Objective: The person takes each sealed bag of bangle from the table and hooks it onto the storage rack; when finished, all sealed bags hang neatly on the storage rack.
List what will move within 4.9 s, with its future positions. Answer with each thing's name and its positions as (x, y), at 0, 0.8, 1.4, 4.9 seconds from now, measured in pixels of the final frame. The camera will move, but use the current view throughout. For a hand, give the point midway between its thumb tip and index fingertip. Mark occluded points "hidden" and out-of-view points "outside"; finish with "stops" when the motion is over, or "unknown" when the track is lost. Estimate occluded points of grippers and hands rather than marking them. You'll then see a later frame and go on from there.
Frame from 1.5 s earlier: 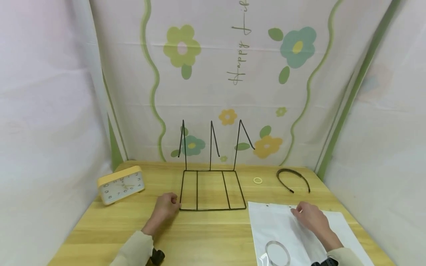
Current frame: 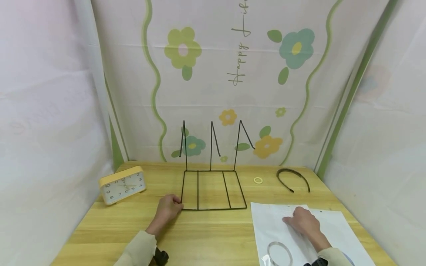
sealed bag with gray-brown bangle: (278, 236) (279, 234) (262, 225) (188, 171)
right hand: (291, 222) (293, 209) (281, 195) (203, 141)

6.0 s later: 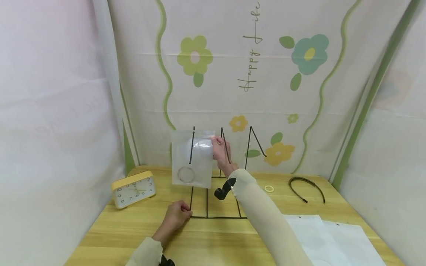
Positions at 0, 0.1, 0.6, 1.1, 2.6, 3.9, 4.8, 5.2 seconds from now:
sealed bag with white bangle: (312, 241) (312, 241) (312, 241) (312, 241) (311, 243) (315, 240) (314, 231) (301, 220)
right hand: (211, 137) (212, 136) (211, 136) (224, 145) (325, 230) (336, 224) (339, 210) (332, 204)

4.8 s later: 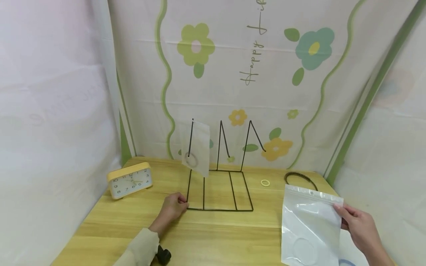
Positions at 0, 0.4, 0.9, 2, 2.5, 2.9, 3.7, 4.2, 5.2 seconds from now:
sealed bag with white bangle: (311, 228) (300, 217) (285, 203) (243, 194) (228, 188) (224, 184) (223, 172) (222, 165) (222, 154)
right hand: (335, 207) (329, 201) (312, 189) (267, 176) (251, 167) (245, 166) (243, 153) (243, 149) (241, 137)

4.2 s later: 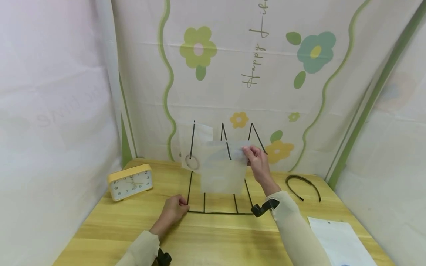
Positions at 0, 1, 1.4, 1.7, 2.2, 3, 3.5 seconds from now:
sealed bag with white bangle: (224, 168) (223, 156) (223, 151) stops
right hand: (244, 151) (242, 139) (240, 134) (240, 132) (240, 135) (307, 193) unknown

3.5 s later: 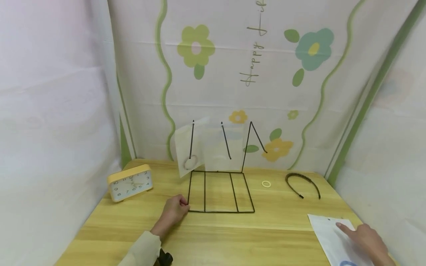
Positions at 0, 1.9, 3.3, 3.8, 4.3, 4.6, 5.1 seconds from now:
sealed bag with blue bangle: hidden (342, 235) (291, 202) (272, 190) (266, 179) (263, 180) (261, 178)

